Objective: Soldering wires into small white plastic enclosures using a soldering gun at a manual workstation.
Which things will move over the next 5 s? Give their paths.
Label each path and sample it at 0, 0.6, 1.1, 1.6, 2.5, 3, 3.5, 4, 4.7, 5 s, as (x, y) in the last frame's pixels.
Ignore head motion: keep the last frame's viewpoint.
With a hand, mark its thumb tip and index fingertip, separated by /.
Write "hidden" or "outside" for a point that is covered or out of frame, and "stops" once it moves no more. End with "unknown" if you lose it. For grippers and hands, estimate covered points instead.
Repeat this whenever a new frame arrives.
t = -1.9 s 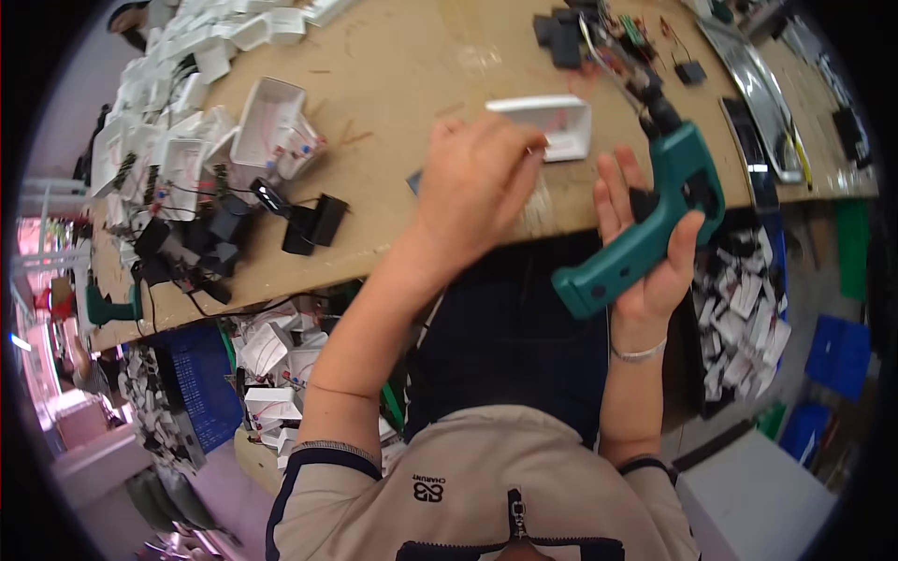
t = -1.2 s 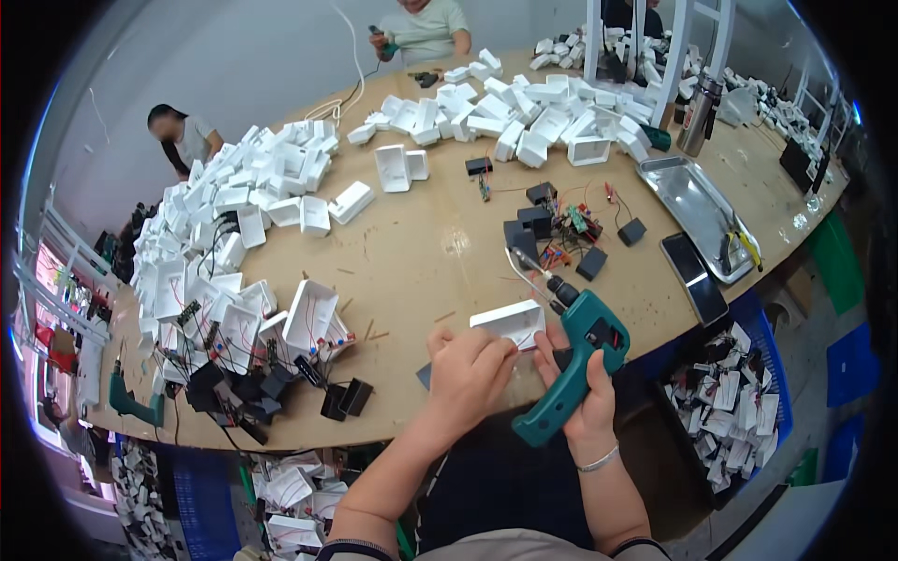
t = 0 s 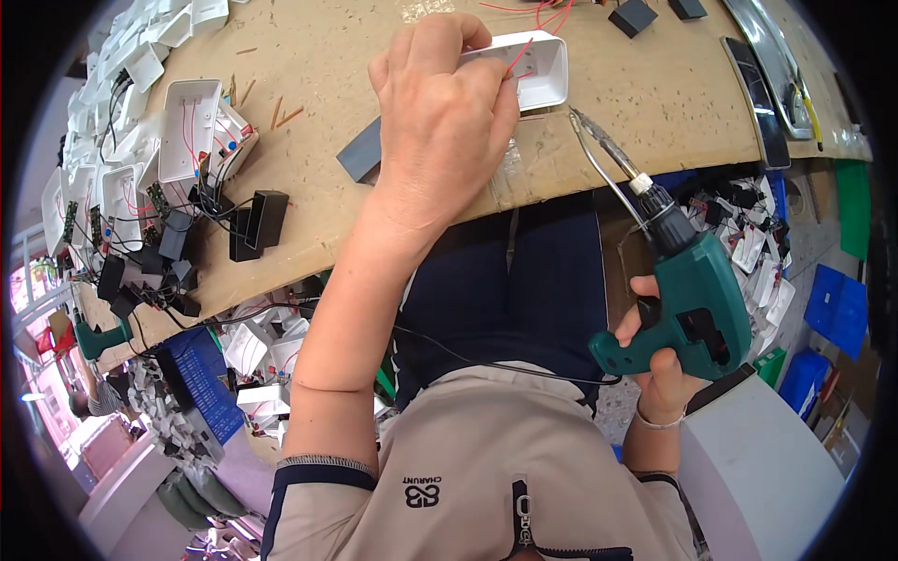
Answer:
green soldering gun: (695, 297) (750, 278) (714, 172) (711, 174) (704, 298) (690, 268) (688, 245) (683, 228) stops
white plastic enclosure: (522, 70) (511, 64) (491, 72) (491, 72) (515, 62) (522, 66) stops
left hand: (509, 83)/(504, 70) (517, 118)/(512, 96) (534, 197)/(534, 177) (535, 206)/(536, 186) (500, 110)/(491, 110) (499, 89)/(489, 85) (502, 84)/(488, 79) (504, 82)/(494, 79) unknown
right hand: (669, 359)/(677, 262) (682, 330)/(707, 245) (609, 213)/(671, 123) (602, 193)/(658, 124) (650, 336)/(679, 266) (639, 313)/(659, 248) (639, 290)/(658, 226) (635, 276)/(657, 213) (631, 276)/(650, 227) (632, 279)/(653, 230)

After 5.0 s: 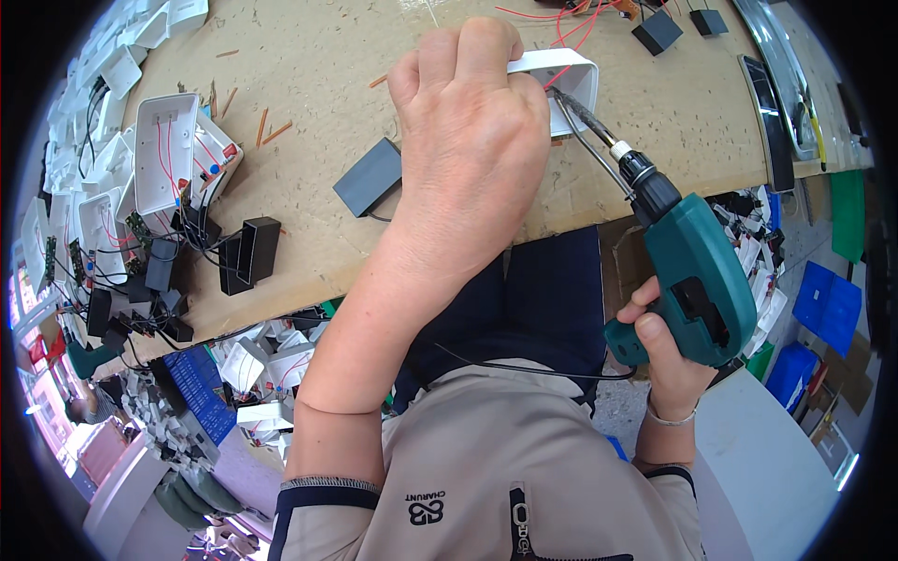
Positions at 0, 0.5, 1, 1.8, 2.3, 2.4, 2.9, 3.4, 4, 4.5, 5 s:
green soldering gun: (693, 264) (694, 270) (693, 264) (694, 262) (698, 284) (710, 301) (732, 319) (729, 315) (704, 284) (706, 265) (706, 252)
white plastic enclosure: (549, 87) (547, 87) (547, 87) (547, 86) (547, 86) (547, 87) (556, 86) (522, 79) (546, 87) stops
left hand: (519, 103)/(506, 103) (519, 103)/(506, 103) (521, 103)/(505, 103) (520, 103)/(507, 103) (520, 103)/(510, 103) (521, 104)/(510, 101) (533, 119)/(536, 87) (531, 133)/(545, 113) (519, 94)/(514, 103) (522, 92)/(522, 84) (520, 93)/(521, 84)
right hand: (640, 317)/(662, 262) (645, 322)/(667, 257) (641, 319)/(664, 259) (644, 316)/(664, 258) (647, 331)/(668, 267) (655, 343)/(678, 271) (683, 360)/(711, 282) (684, 358)/(711, 279) (672, 337)/(684, 251) (671, 319)/(683, 239) (666, 307)/(675, 237)

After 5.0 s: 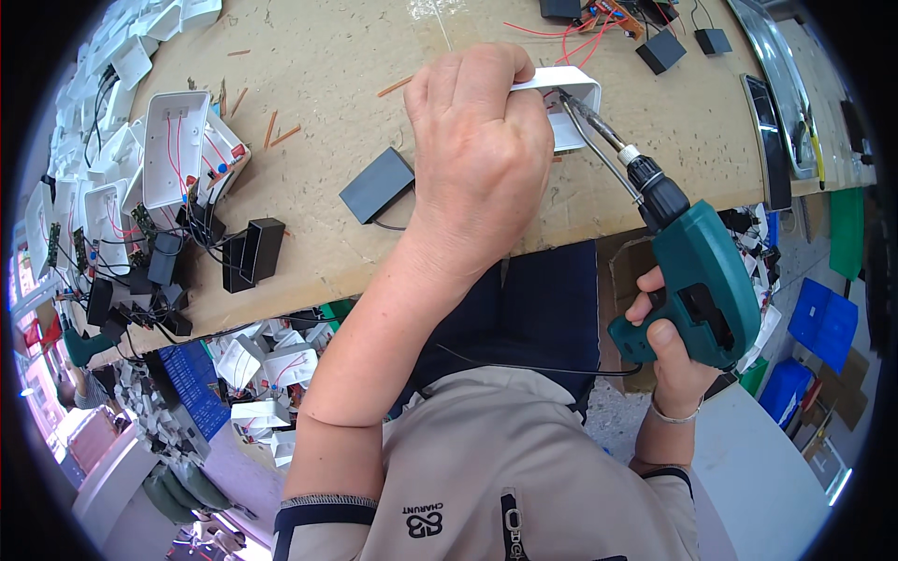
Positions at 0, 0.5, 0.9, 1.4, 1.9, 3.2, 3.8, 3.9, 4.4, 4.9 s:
green soldering gun: (699, 269) (697, 266) (695, 266) (694, 274) (690, 278) (791, 359) (788, 269) (789, 248) (777, 224) (778, 259)
white plastic enclosure: (551, 104) (552, 104) (553, 104) (553, 104) (552, 104) (86, 158) hidden hidden hidden hidden
black module with circuit board and red wires: (377, 185) (378, 185) (378, 185) (379, 185) (378, 185) (207, 299) hidden hidden hidden hidden
white plastic enclosure: hidden hidden hidden hidden hidden outside outside outside outside (524, 85)
right hand: (657, 321)/(669, 254) (649, 319)/(668, 257) (649, 321)/(667, 260) (647, 322)/(668, 261) (643, 327)/(666, 260) (790, 391)/(792, 315) (788, 315)/(775, 231) (786, 303)/(768, 224) (778, 266)/(754, 191) unknown

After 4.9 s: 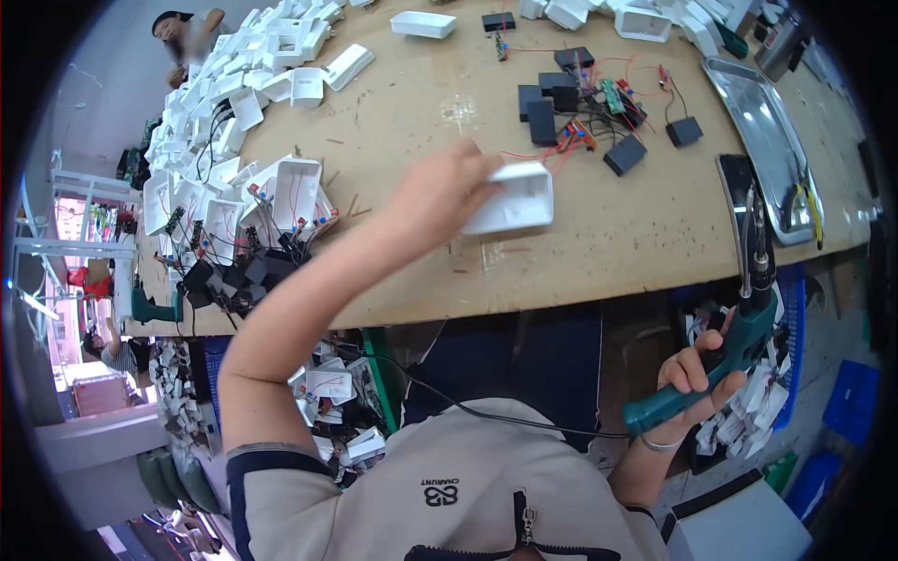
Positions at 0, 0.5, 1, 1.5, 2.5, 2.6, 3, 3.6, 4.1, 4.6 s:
green soldering gun: (742, 323) (740, 357) (742, 345) (693, 314) (556, 247) (566, 249) (652, 262) (598, 301) (598, 330) (611, 284)
white plastic enclosure: (511, 198) (521, 222) stops
black module with circuit board and red wires: (557, 83) (557, 83) outside (428, 243) (420, 288) (424, 291) (446, 289) (450, 279) (450, 306) (531, 287)
left hand: (494, 193)/(496, 169) (565, 95)/(536, 69) outside (430, 199)/(442, 197) (430, 243)/(442, 242) (447, 248)/(459, 245) (451, 252)/(456, 244) (486, 269)/(489, 264) (461, 260)/(470, 255) (516, 291)/(521, 286)

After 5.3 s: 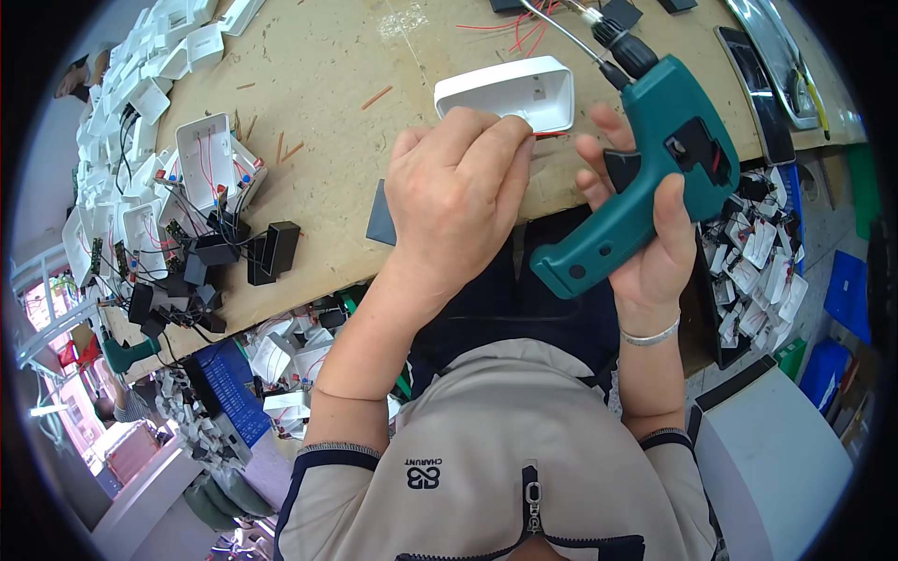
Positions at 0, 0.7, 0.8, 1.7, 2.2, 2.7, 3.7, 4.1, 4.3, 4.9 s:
green soldering gun: (673, 140) (660, 129) (658, 128) (723, 286) (681, 303) (677, 267) (679, 244) (681, 244) stops
black module with circuit board and red wires: (382, 215) (473, 127) (493, 135) (373, 166) (380, 159) stops
left hand: (521, 143)/(521, 133) (450, 138)/(447, 120) (472, 145)/(470, 128) (509, 117)/(504, 108) (511, 108)/(505, 99) (519, 95)/(514, 87) (523, 86)/(518, 83) stops
right hand: (687, 176)/(633, 105) (677, 167)/(618, 97) (674, 163)/(616, 95) (692, 353)/(694, 243) (643, 359)/(654, 275) (635, 321)/(645, 257) (633, 301)/(654, 241) (633, 302)/(660, 241) (627, 306)/(664, 236) (635, 310)/(672, 227)

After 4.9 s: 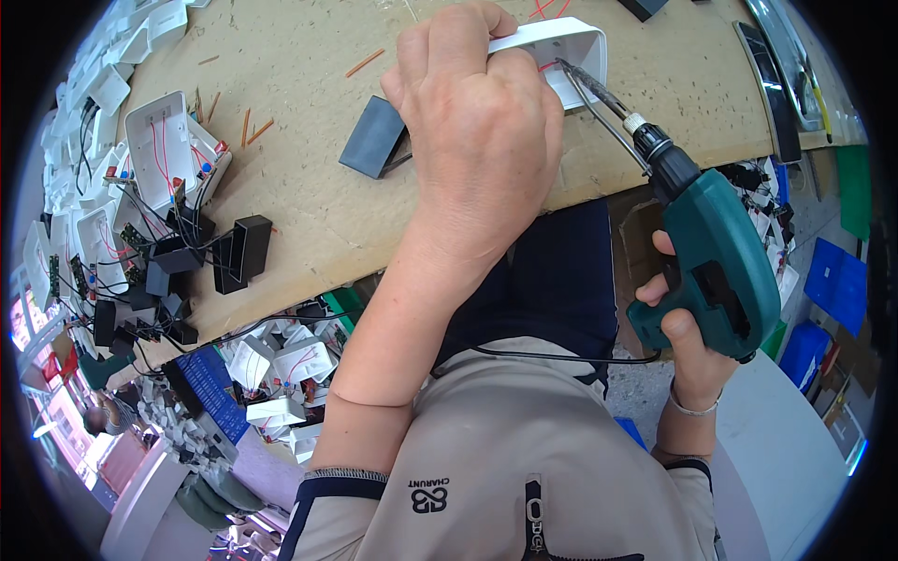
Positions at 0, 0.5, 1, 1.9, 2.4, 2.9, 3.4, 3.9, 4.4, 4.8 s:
green soldering gun: (716, 250) (720, 256) (718, 248) (741, 291) (744, 291) (747, 297) (744, 303) (750, 295) (757, 290) (742, 299)
white plastic enclosure: (554, 60) (553, 61) (552, 61) (549, 60) (548, 63) (553, 60) (550, 53) (502, 18) (517, 31) (554, 62)
left hand: (553, 49)/(553, 48) (553, 53)/(548, 49) (552, 52)/(545, 50) (532, 65)/(528, 57) (529, 84)/(522, 67) (546, 84)/(540, 69) (544, 88)/(553, 70) (541, 84)/(553, 72) (521, 60)/(517, 50) (537, 78)/(534, 67)
right hand: (666, 318)/(694, 225) (673, 320)/(692, 231) (672, 312)/(696, 221) (703, 358)/(716, 252) (708, 359)/(721, 251) (711, 364)/(724, 257) (708, 367)/(718, 263) (716, 366)/(723, 259) (728, 363)/(726, 254) (709, 364)/(713, 261)

